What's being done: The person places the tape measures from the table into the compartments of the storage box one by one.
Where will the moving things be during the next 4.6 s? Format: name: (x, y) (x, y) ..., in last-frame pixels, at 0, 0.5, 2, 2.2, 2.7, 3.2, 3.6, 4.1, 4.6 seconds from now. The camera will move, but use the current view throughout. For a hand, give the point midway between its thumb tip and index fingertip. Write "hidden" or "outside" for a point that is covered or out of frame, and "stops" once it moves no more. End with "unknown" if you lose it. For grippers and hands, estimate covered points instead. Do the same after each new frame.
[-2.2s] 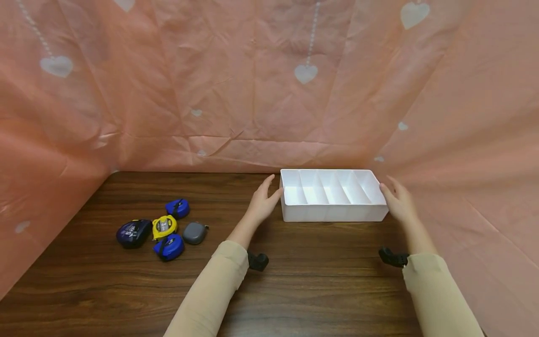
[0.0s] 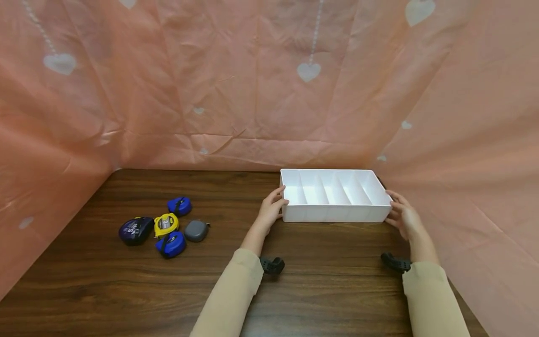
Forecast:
white divided storage box: (334, 196) (332, 197) (324, 203) (323, 203) (319, 206) (315, 209) (312, 211) (307, 214) (302, 217)
left hand: (292, 192) (289, 194) (278, 201) (278, 202) (273, 205) (268, 209) (264, 211) (258, 215) (252, 218)
right hand: (392, 194) (390, 197) (383, 201) (383, 202) (379, 205) (376, 207) (372, 209) (368, 212) (364, 215)

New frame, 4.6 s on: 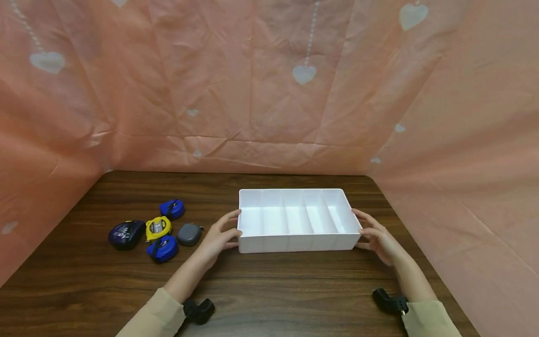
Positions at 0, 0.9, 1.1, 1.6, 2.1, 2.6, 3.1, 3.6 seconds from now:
white divided storage box: (297, 220) (287, 225) stops
left hand: (247, 221) (236, 226) (234, 226) (235, 226) (235, 226) (231, 227) (224, 225) (217, 218)

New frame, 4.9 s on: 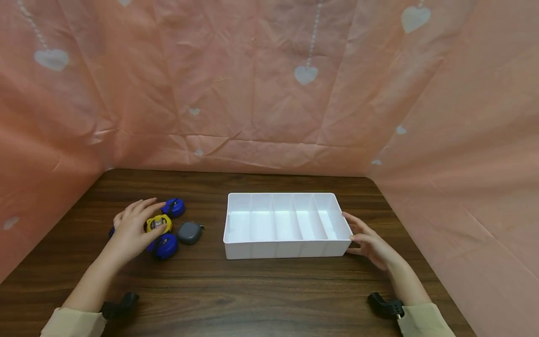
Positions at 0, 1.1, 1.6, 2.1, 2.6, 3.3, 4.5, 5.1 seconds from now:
left hand: (172, 215) (143, 215) (138, 218) (138, 221) (137, 227) (137, 229) (134, 225) (138, 220)

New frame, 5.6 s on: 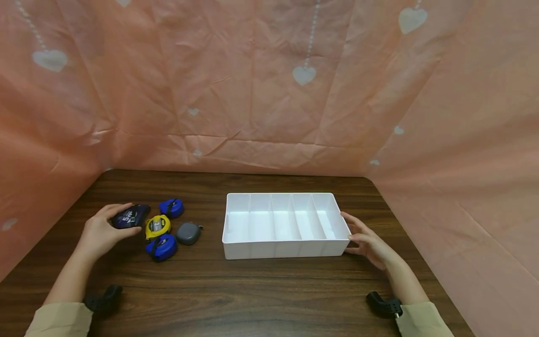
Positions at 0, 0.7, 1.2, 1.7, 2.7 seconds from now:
black tape measure: (131, 218) (144, 212) (156, 208) (168, 206) (186, 207)
left hand: (141, 215) (155, 210) (167, 207) (180, 206) (198, 206)

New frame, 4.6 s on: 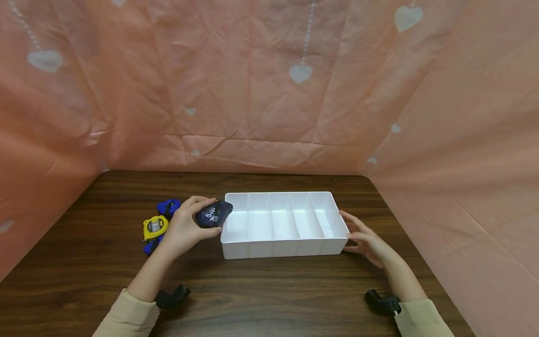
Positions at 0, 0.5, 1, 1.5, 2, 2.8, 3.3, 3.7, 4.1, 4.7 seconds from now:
black tape measure: (214, 214) (221, 213) (227, 217) (230, 219) (233, 221) (233, 221) (233, 222) (232, 225) (234, 234) (234, 234)
left hand: (224, 214) (231, 214) (237, 216) (239, 219) (242, 222) (243, 223) (242, 225) stops

